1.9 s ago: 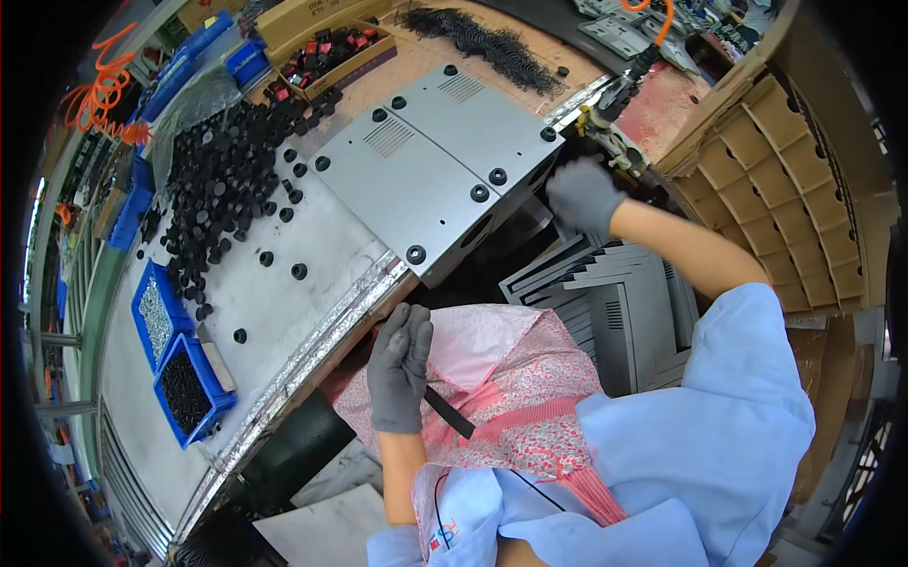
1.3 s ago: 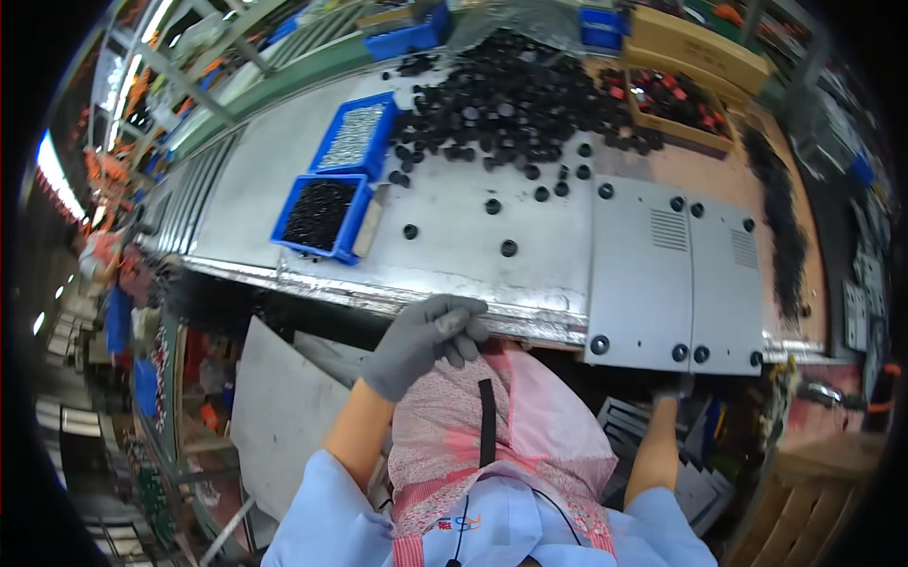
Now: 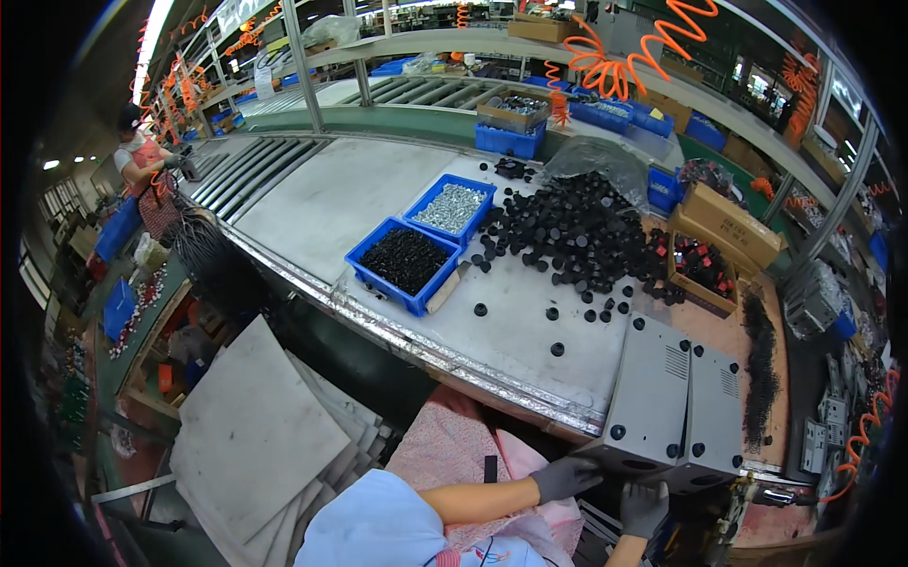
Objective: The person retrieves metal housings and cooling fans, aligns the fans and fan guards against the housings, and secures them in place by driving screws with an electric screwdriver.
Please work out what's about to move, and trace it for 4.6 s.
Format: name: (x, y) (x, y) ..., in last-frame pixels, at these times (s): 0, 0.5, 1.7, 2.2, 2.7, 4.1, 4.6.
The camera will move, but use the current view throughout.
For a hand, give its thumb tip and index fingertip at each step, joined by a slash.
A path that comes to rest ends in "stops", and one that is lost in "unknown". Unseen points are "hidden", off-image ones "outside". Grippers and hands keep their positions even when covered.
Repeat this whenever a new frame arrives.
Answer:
gray L-shaped metal housing: (645, 404) (637, 368) (597, 302) (600, 295) (598, 293) (587, 308) (587, 308)
gray L-shaped metal housing: (712, 418) (739, 435) (688, 360) stops
black cooling fan: hidden hidden hidden hidden hidden (699, 454) (664, 469)
black cooling fan: hidden hidden hidden hidden hidden (666, 476) (608, 448)
left hand: (593, 472)/(601, 467) (600, 386)/(608, 372) (634, 349)/(623, 341) (638, 354)/(621, 343) (643, 359)/(622, 349) (619, 510)/(649, 433) (603, 488)/(624, 427)
right hand: (663, 486)/(657, 478) (690, 478)/(702, 456) (712, 388)/(716, 383) unknown

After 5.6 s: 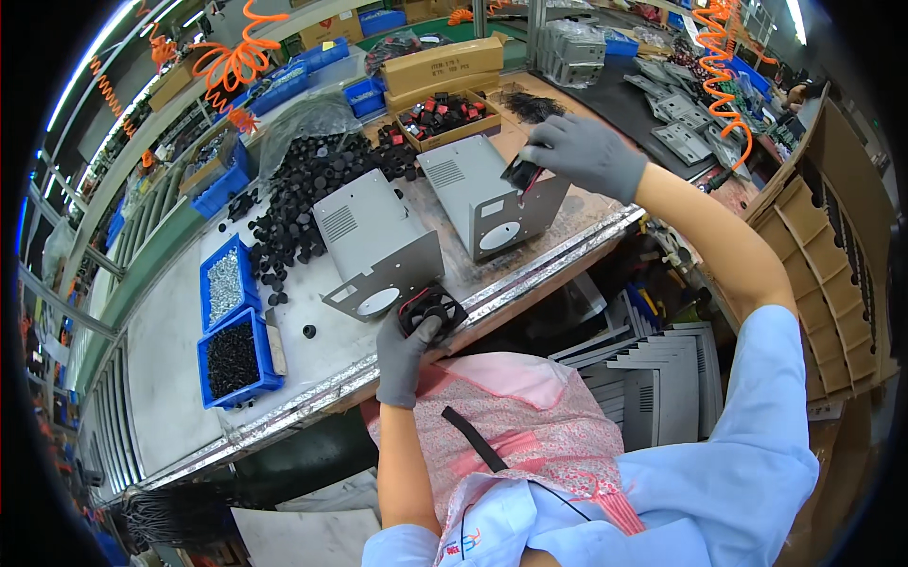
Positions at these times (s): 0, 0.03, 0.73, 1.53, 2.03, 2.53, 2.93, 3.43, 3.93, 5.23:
black cooling fan: (522, 173) (520, 172) (499, 236) stops
black cooling fan: (431, 312) (432, 312) (435, 315) (377, 240) (382, 263) (377, 302) stops
left hand: (440, 319)/(426, 296) (440, 319)/(426, 298) (441, 322)/(426, 298) (370, 313)/(359, 294) (392, 322)/(385, 310) (268, 360)/(252, 347) (227, 346)/(213, 339) (225, 345)/(221, 358) stops
right hand: (553, 161)/(528, 152) (546, 160)/(522, 152) (502, 156)/(481, 154) (416, 253)/(384, 243) (394, 266)/(384, 256) (436, 178)/(419, 175) (626, 138)/(621, 133) (611, 192)/(630, 169) (605, 184)/(629, 165) (532, 261)/(535, 239)

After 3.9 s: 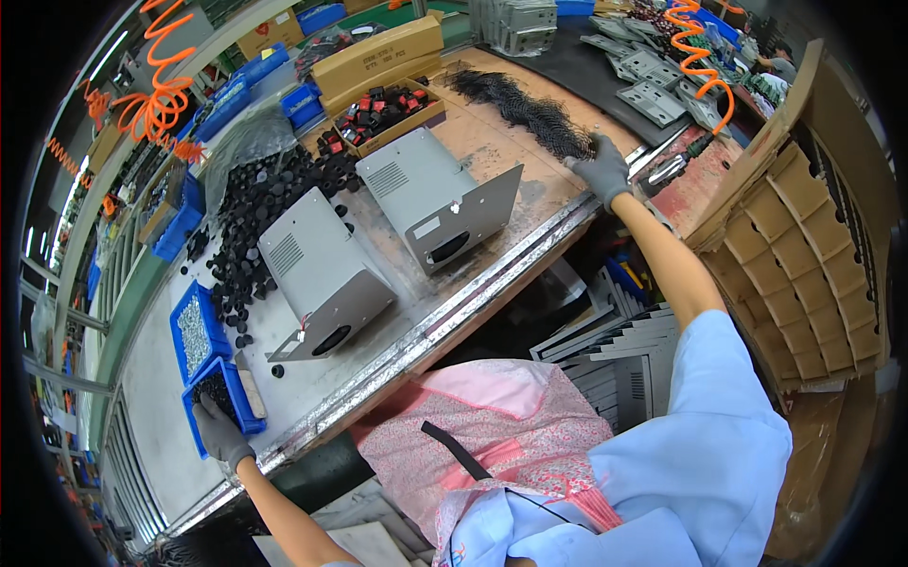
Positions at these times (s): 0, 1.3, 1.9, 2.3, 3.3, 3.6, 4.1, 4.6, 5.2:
round black wire fan guard: hidden (469, 272) (350, 349) stops
power screwdriver with orange coiled hose: (672, 166) (672, 166) (672, 166) (672, 166) (670, 167) (617, 241) (447, 434) (440, 422) (440, 425)
handful of small black screws: hidden hidden hidden hidden hidden (205, 424) (266, 424) (353, 392) (352, 393)
left hand: (202, 394)/(207, 409) (202, 398)/(208, 411) (204, 393)/(210, 408) (204, 395)/(210, 408) (194, 399)/(204, 406) (182, 425)/(194, 414) (247, 420)/(263, 412) (326, 389)/(346, 375) (333, 386)/(361, 390)
right hand: (567, 160)/(592, 135) (490, 263)/(491, 239) (373, 330)/(374, 316) (504, 260)/(495, 251) (677, 189)/(676, 171) (644, 256)/(629, 221) (475, 438)/(448, 408) (459, 438)/(440, 397) (460, 444)/(436, 397)

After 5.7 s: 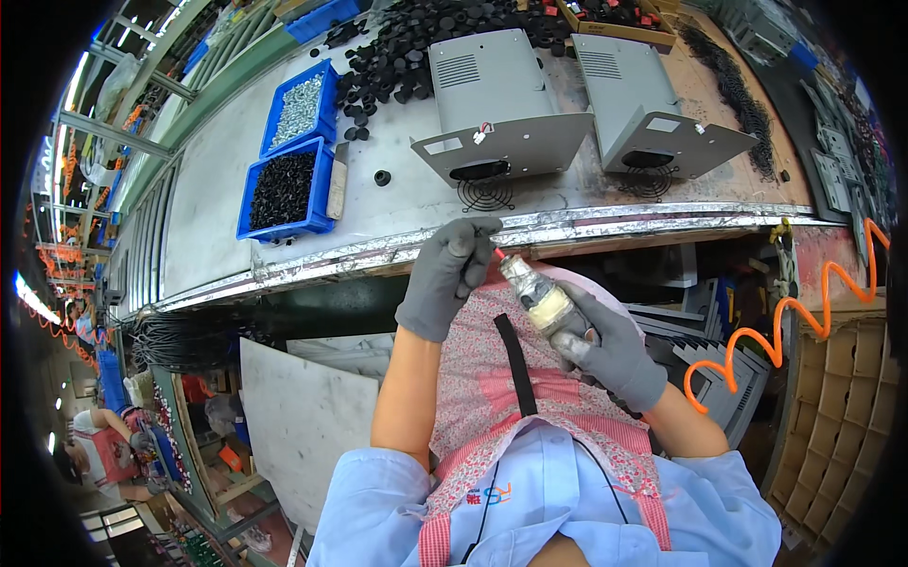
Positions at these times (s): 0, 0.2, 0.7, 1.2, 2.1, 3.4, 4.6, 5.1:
gray L-shaped metal housing: (497, 111) (497, 111) (497, 111) (497, 111) (496, 119) (488, 128) (483, 134) (483, 134)
black cooling fan: (480, 170) (480, 170) (480, 170) (480, 170) (503, 183) (511, 175) (498, 186) (498, 186)
round black wire fan guard: (485, 194) (486, 196) (488, 202) (490, 200) (514, 190) (520, 191) (501, 190) (501, 190)
power screwdriver with orange coiled hose: (558, 315) (580, 296) (578, 289) (572, 284) (587, 277) (592, 251) (578, 315) (547, 326)
handful of small black screws: (482, 235) hidden hidden hidden hidden hidden hidden (461, 252)
left hand: (466, 225)/(490, 229) (462, 201)/(457, 198) (470, 208)/(463, 207) (474, 213)/(467, 203) (512, 171)/(521, 158) (511, 178)/(514, 176) (408, 232)/(422, 206) (435, 234)/(454, 235)
right hand: (559, 345)/(558, 289) (581, 320)/(585, 269) (581, 308)/(585, 254) (579, 307)/(583, 250) (597, 297)/(601, 244) (614, 279)/(601, 246) (558, 335)/(559, 279) (538, 347)/(540, 295)

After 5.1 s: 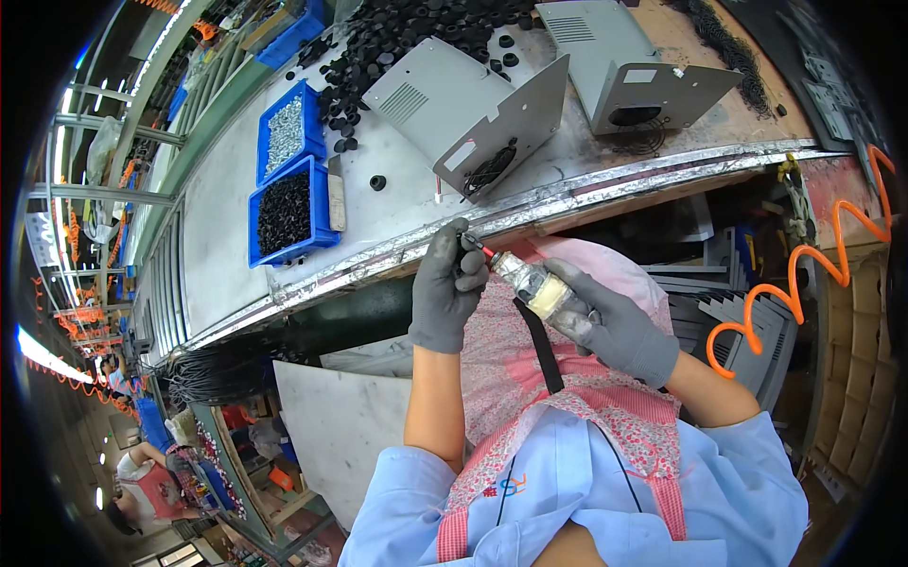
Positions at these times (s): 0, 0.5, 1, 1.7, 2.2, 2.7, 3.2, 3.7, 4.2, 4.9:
power screwdriver with orange coiled hose: (556, 302) (552, 306) (564, 290) (592, 279) (592, 276) (572, 273) (550, 280) (563, 288) (556, 301) (556, 302)
left hand: (438, 227)/(457, 224) (434, 225)/(463, 236) (431, 225)/(441, 206) (474, 169)/(458, 162) (488, 192)/(477, 150) (494, 198)/(481, 157) (499, 200)/(479, 163) (467, 201)/(463, 188) (433, 229)/(455, 211) (453, 216)/(476, 219)
right hand: (557, 323)/(553, 270) (553, 326)/(550, 273) (569, 313)/(561, 247) (596, 300)/(592, 233) (596, 299)/(592, 238) (577, 294)/(569, 239) (557, 278)/(548, 240) (571, 284)/(561, 246) (560, 323)/(557, 267) (562, 321)/(557, 265)

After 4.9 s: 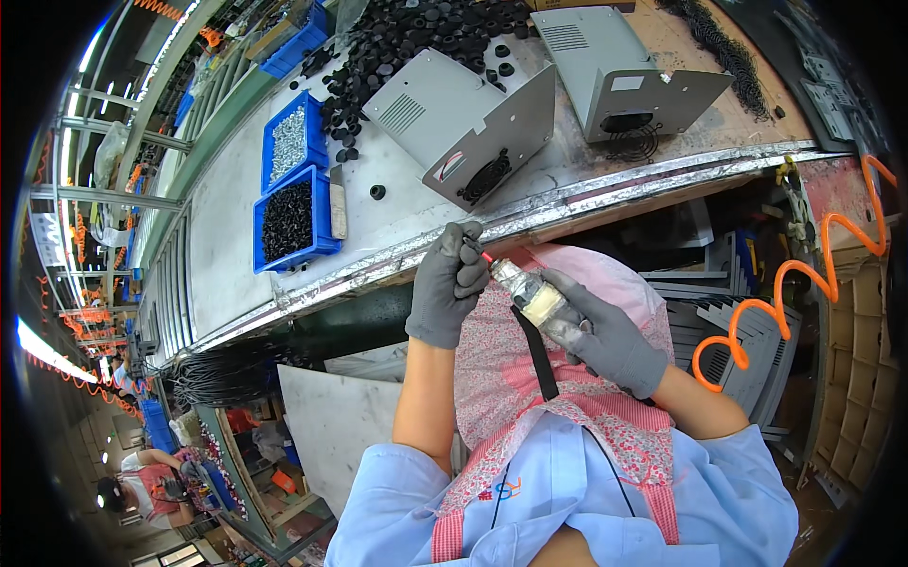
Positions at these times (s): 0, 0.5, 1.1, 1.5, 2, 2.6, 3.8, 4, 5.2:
power screwdriver with orange coiled hose: (548, 309) (548, 311) (561, 288) (547, 279) (549, 285) (544, 303) (538, 311) (538, 312) (585, 253)
handful of small black screws: (467, 242) (466, 245) (451, 237) (444, 233) (434, 228) (445, 249) (458, 247) (457, 248) hidden
left hand: (448, 226)/(470, 228) (443, 223)/(469, 236) (432, 204)/(454, 206) (444, 195)/(461, 202) (416, 201)/(442, 192) (432, 232)/(448, 214) (442, 234)/(450, 216) (444, 236)/(450, 218) (488, 207)/(476, 177)
right hand: (554, 328)/(549, 273) (553, 329)/(550, 279) (558, 298)/(558, 256) (543, 289)/(547, 245) (548, 294)/(550, 252) (547, 323)/(546, 272) (542, 331)/(536, 283) (543, 331)/(539, 280) (584, 242)/(577, 215)

